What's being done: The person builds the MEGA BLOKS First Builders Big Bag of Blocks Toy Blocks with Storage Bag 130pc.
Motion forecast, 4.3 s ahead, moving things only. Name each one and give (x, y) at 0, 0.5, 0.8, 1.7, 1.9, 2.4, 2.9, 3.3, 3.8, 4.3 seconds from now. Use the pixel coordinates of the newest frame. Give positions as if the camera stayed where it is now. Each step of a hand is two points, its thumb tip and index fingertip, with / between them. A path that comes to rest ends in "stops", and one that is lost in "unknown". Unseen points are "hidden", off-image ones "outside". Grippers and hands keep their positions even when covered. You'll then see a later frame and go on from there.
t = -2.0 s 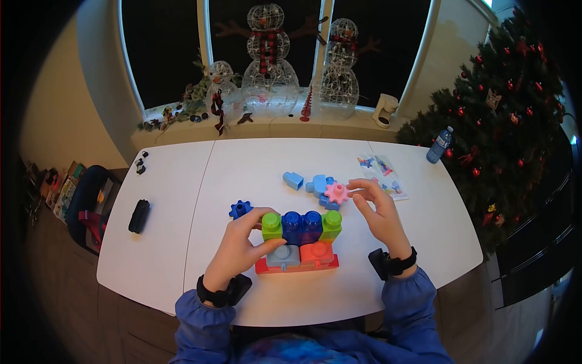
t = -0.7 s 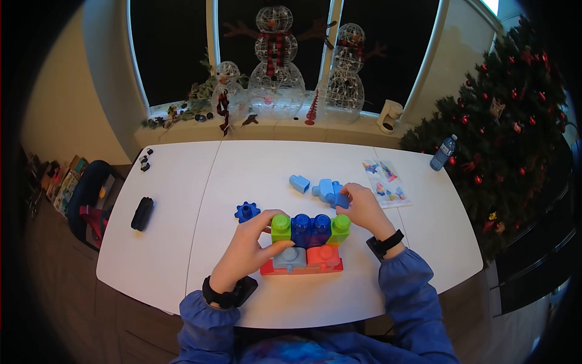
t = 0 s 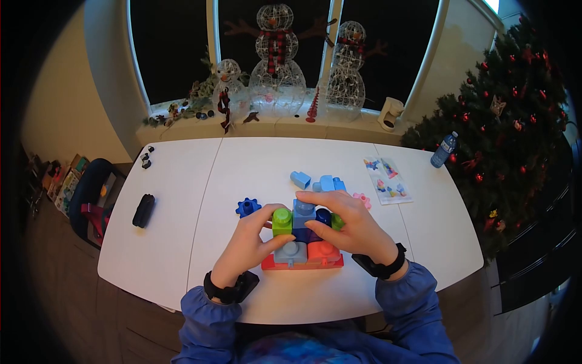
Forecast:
medium blue single-stud block: (338, 185) (338, 185) (337, 185) (341, 174) (333, 201) (327, 212) (325, 219) stops
light blue curved block: (324, 185) (324, 185) (324, 185) (324, 185) (324, 185) (324, 185) (320, 192) (330, 182) (330, 179) (316, 200)
right hand: (309, 225)/(298, 194) (333, 178)/(334, 165) (334, 190)/(335, 181) (343, 184)/(346, 155) (333, 214)/(336, 183) (338, 205)/(331, 190) (317, 205)/(316, 184) (328, 192)/(324, 169) (332, 189)/(325, 149) (320, 211)/(311, 178)

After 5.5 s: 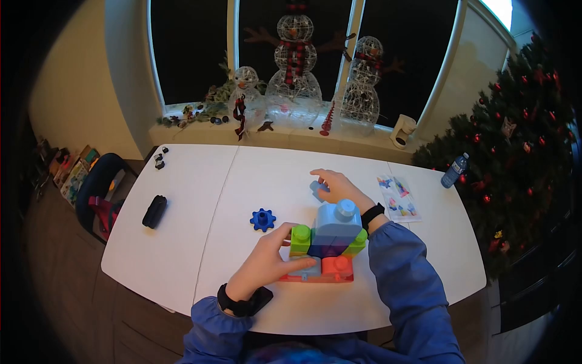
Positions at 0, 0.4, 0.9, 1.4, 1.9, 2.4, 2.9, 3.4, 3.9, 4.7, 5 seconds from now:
dark blue gear piece: (263, 219) (263, 219) (263, 219) (263, 219) (263, 219) (263, 220) (276, 214) (314, 257) (316, 254) stops
medium blue single-stud block: (321, 238) (321, 238) (321, 238) (321, 238) (330, 220) (334, 209) stops
medium blue single-stud block: (342, 240) (342, 240) (342, 240) (342, 240) (348, 221) (351, 211) stops
light blue curved block: (337, 220) (337, 220) (337, 220) (337, 220) (342, 201) (347, 193) stops
light blue single-stud block: (318, 188) (358, 180) (349, 200) (350, 195) (352, 179) (358, 171) stops
multicolored block structure with red base: (322, 258) (322, 257) (323, 257) (326, 261) (329, 241) (330, 232) stops
left hand: (313, 263)/(304, 235) (314, 262)/(304, 233) (314, 262)/(305, 237) (307, 273)/(296, 225) (306, 258)/(298, 214) (263, 225)/(259, 205) (275, 223)/(266, 209) (310, 273)/(312, 245) (308, 269)/(299, 222) (309, 261)/(302, 205) (316, 238)/(320, 217)
right hand: (320, 191)/(311, 174) (367, 190)/(368, 152) (360, 212)/(353, 185) (358, 229)/(363, 186) (362, 229)/(362, 210) (352, 227)/(359, 197) (353, 221)/(356, 203) (353, 221)/(356, 203) (354, 222)/(357, 205) (363, 219)/(364, 200) (373, 225)/(376, 215)

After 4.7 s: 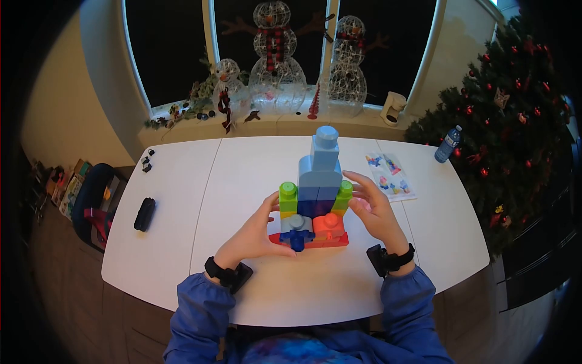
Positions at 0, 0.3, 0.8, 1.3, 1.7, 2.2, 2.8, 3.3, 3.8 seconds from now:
pink gear piece: (361, 204) (361, 202) (356, 228) (326, 241) (323, 238) stops
left hand: (294, 250)/(282, 192) (298, 225)/(303, 202) (299, 226)/(307, 205) (300, 225)/(309, 203) (299, 225)/(310, 201) (292, 242)/(285, 181) (274, 236)/(253, 176) (74, 310)/(63, 300) (77, 315)/(64, 305)
right hand: (346, 201)/(347, 181) (363, 206)/(365, 195) (358, 240)/(368, 230) (331, 252)/(338, 251) (327, 248)/(334, 249) (333, 245)/(349, 195) (341, 240)/(364, 187) (530, 293)/(535, 283) (530, 296)/(535, 286)

